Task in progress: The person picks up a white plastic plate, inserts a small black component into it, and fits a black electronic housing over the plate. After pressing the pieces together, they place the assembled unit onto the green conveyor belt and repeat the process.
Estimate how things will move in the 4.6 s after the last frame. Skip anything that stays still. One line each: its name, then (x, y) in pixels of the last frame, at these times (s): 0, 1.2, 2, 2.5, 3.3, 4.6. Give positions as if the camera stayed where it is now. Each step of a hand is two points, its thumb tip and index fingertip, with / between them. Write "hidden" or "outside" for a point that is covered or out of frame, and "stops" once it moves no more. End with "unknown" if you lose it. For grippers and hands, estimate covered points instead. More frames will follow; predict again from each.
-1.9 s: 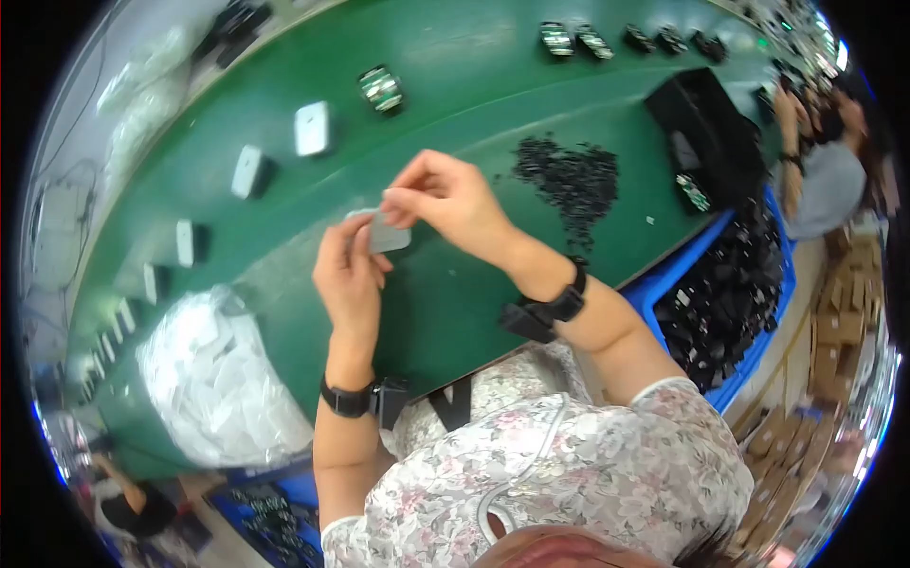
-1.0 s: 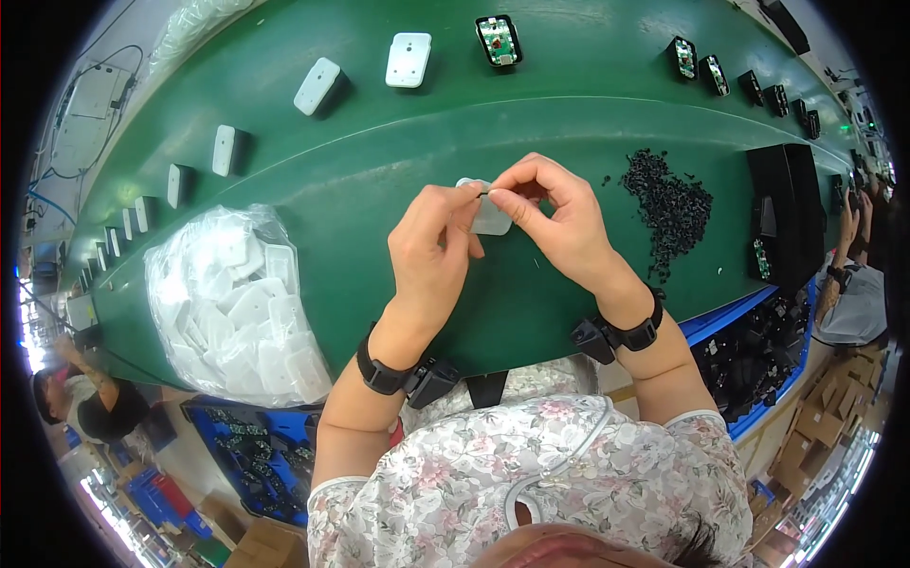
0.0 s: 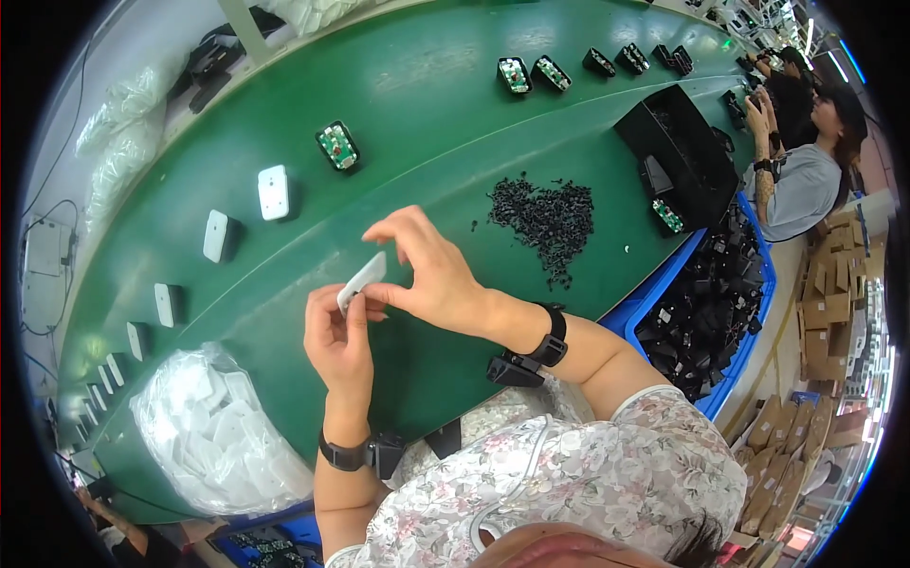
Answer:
white plastic plate: (363, 281) (346, 285) hidden hidden (363, 208) (343, 163)
black electronic housing: (337, 146) (333, 149) (348, 287) (348, 278) (354, 196) hidden
left hand: (359, 297)/(356, 292) (373, 282)/(324, 261) (339, 288)/(348, 247) (343, 306)/(355, 259) (339, 210)/(328, 202) (306, 379)/(298, 378)
right hand: (371, 263)/(388, 246) (331, 134)/(342, 111) (404, 263)/(370, 244) (406, 270)/(369, 252) (471, 218)/(482, 170) (497, 157)/(502, 159)

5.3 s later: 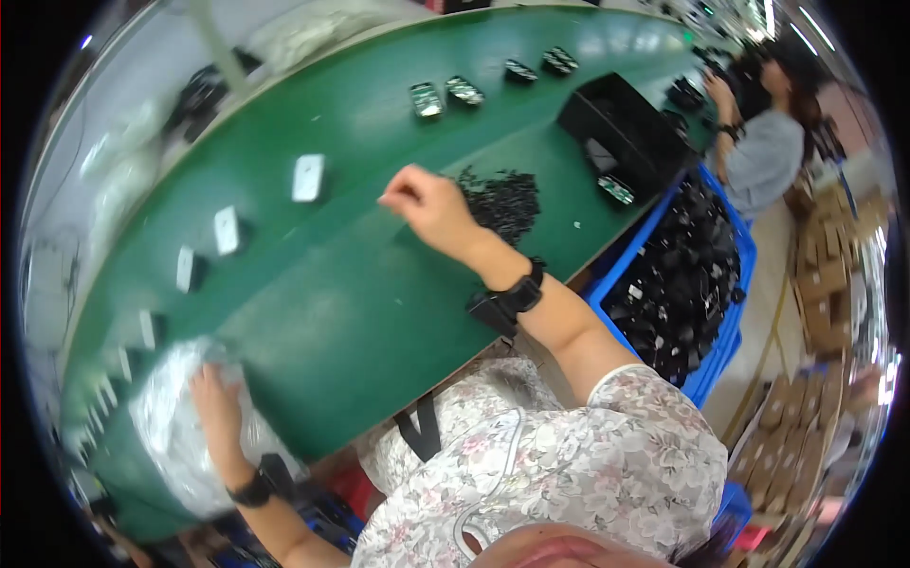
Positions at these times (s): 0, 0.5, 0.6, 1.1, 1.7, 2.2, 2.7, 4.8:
white plastic plate: hidden (280, 308) (287, 302) (327, 270) (321, 265) (332, 268) (324, 256) (338, 261)
left hand: (229, 386)/(217, 363) (265, 305)/(268, 295) (312, 285)/(309, 271) (316, 270)/(307, 255) (312, 287)/(315, 282) (319, 281)/(319, 272) (320, 282)/(308, 266) (348, 272)/(353, 269)
right hand: (387, 195)/(396, 192) (304, 256)/(317, 248) (302, 252)/(319, 244) (330, 240)/(344, 239) (325, 275)/(333, 272) (334, 275)/(341, 267) (337, 262)/(347, 257) (360, 267)/(369, 254)

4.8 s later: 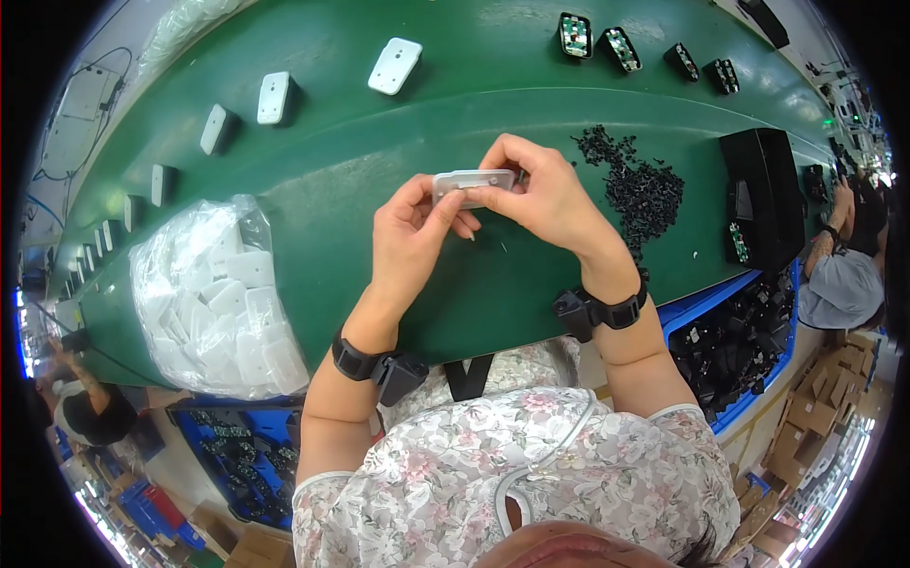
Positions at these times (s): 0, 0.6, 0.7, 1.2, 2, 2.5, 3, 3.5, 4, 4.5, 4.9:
white plastic plate: (472, 185) (432, 194) (432, 194) (432, 194) hidden hidden (428, 191) (420, 194) (419, 181) (418, 165) (417, 155)
black electronic housing: (574, 35) (566, 47) (566, 51) (445, 168) (449, 192) (456, 202) (511, 121) (481, 135) (429, 193) (428, 194) (403, 138)
left hand: (459, 191)/(464, 188) (400, 160)/(402, 145) (399, 162)/(399, 143) (458, 195)/(422, 127) (418, 199)/(422, 143) (411, 188)/(434, 147) (453, 189)/(395, 167) (402, 210)/(408, 154) (377, 229)/(406, 183) (393, 238)/(409, 190) (391, 166)/(376, 138)
right hand: (474, 190)/(490, 179) (548, 13)/(569, 5) (540, 24)/(558, 19) (449, 96)/(450, 126) (471, 191)/(467, 185) (476, 171)/(463, 135) (484, 150)/(496, 90) (508, 161)/(489, 124) (459, 192)/(418, 174) (455, 191)/(412, 177) (565, 139)/(567, 103)

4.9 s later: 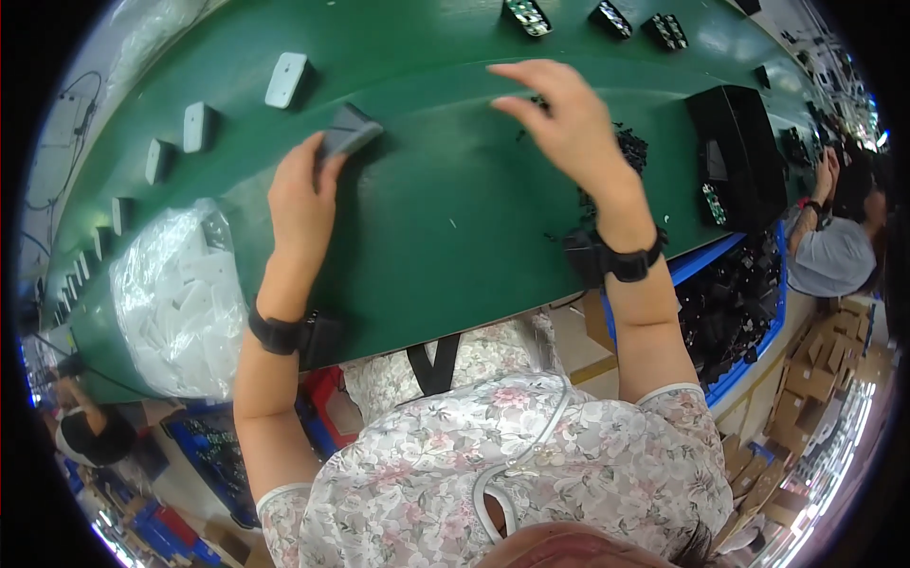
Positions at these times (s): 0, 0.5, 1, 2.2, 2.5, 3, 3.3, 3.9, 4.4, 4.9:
white plastic plate: (355, 141) (371, 20) (288, 51) stops
white plastic plate: hidden hidden hidden hidden (199, 256) (388, 150) (398, 151) (398, 161) (410, 154) (394, 161)
small black component: hidden hidden hidden hidden hidden (399, 131) (396, 160) (397, 163) (403, 168) (394, 168)
left hand: (337, 156)/(320, 131) (365, 24)/(369, 41) (385, 162)/(365, 149) (212, 256)/(201, 241) (191, 241)/(184, 239) (375, 173)/(381, 136) (391, 170)/(395, 155) (387, 177)/(388, 153) (397, 181)/(396, 166) (383, 173)/(382, 174)
right hand: (504, 106)/(503, 69) (586, 194)/(615, 140) (586, 106)/(584, 94) (623, 110)/(621, 107) (619, 100)/(617, 96) (413, 128)/(412, 121) (409, 157)/(409, 154) (420, 163)/(420, 155) (420, 169)/(428, 166) (423, 151)/(439, 133)

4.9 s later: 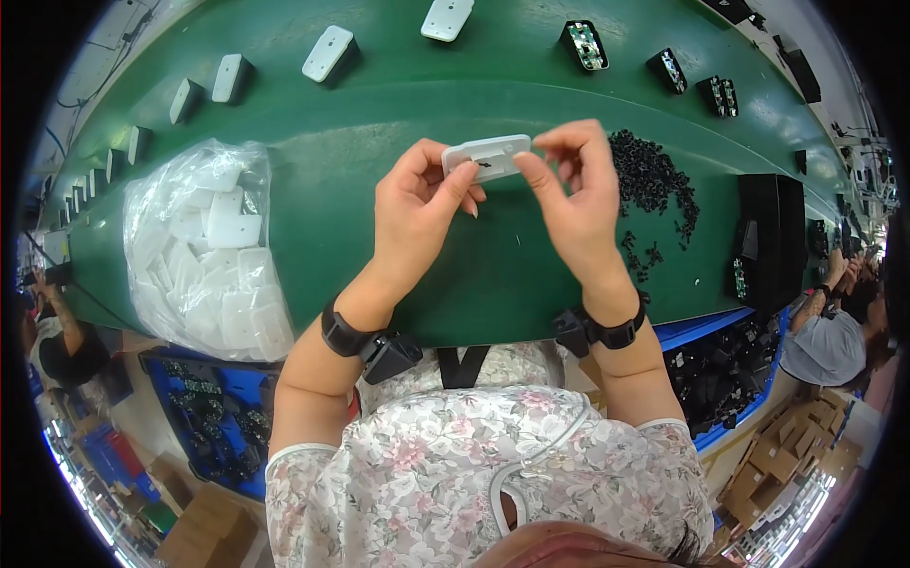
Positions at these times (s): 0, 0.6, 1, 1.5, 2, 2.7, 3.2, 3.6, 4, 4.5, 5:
white plastic plate: (486, 158) (500, 173) (443, 160) (435, 145) (435, 145) (435, 145) (435, 145) (435, 145) (435, 145) (441, 150) (453, 120)
black electronic housing: (584, 45) (584, 45) (584, 45) (479, 177) (507, 173) (497, 155) (501, 163) (502, 168) (524, 206) (557, 139) (531, 119)
small black component: (483, 165) (487, 175) (436, 151) hidden hidden hidden hidden hidden hidden (435, 148) (450, 115)
left hand: (472, 166)/(469, 166) (481, 177)/(483, 169) (415, 138)/(418, 126) (422, 121)/(486, 167) (466, 168)/(507, 154) (487, 186)/(484, 126) (508, 214)/(486, 124) (505, 222)/(484, 124) (492, 225)/(510, 161) (463, 162)/(409, 139) (451, 143)/(425, 87)
right hand: (516, 157)/(536, 145) (498, 179)/(517, 167) (564, 62)/(608, 35) (521, 181)/(494, 111) (509, 184)/(528, 145) (517, 164)/(525, 150) (518, 167)/(522, 154) (523, 186)/(531, 172) (537, 210)/(522, 122) (531, 163)/(575, 124) (556, 137)/(554, 103)

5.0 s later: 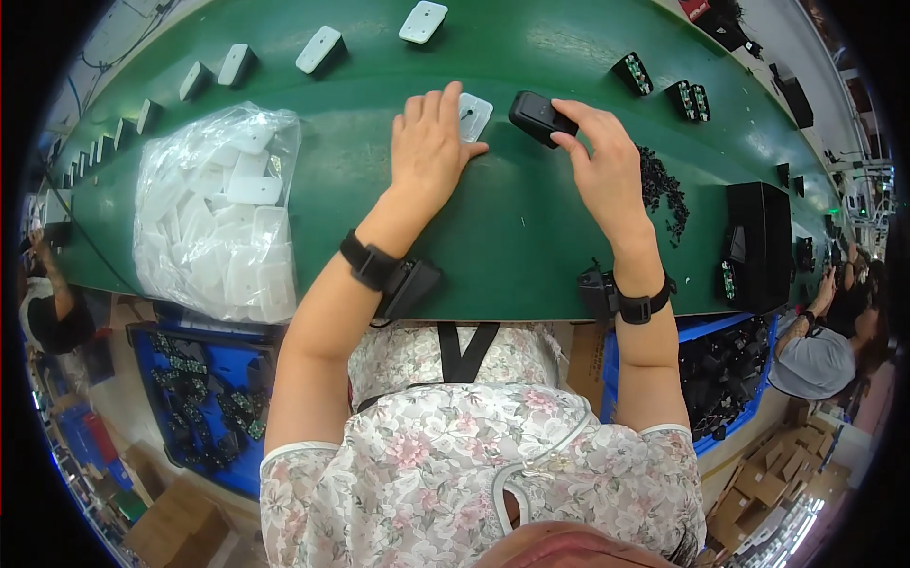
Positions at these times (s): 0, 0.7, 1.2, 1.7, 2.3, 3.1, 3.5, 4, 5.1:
white plastic plate: (471, 116) hidden hidden (499, 41) (485, 37) stops
black electronic housing: (542, 118) (480, 142) (487, 136) hidden hidden hidden hidden hidden hidden
white plastic plate: hidden hidden hidden hidden hidden (338, 115) (466, 130) (489, 157) (498, 139)
small black component: hidden hidden hidden hidden hidden (556, 125) (498, 130) (492, 150) (488, 150)
left hand: (466, 139)/(450, 84) (428, 157)/(472, 122) (455, 153)/(471, 112) (488, 41)/(487, 53) (422, 110)/(404, 103) (324, 138)/(320, 126) (459, 124)/(469, 110) (476, 152)/(487, 143) (482, 153)/(487, 143)
right hand: (562, 136)/(562, 106) (501, 147)/(489, 120) (496, 129)/(485, 106) (624, 174)/(638, 158) (647, 162)/(647, 157) (564, 127)/(557, 118) (514, 127)/(509, 127) (503, 149)/(501, 148) (501, 154)/(507, 157)

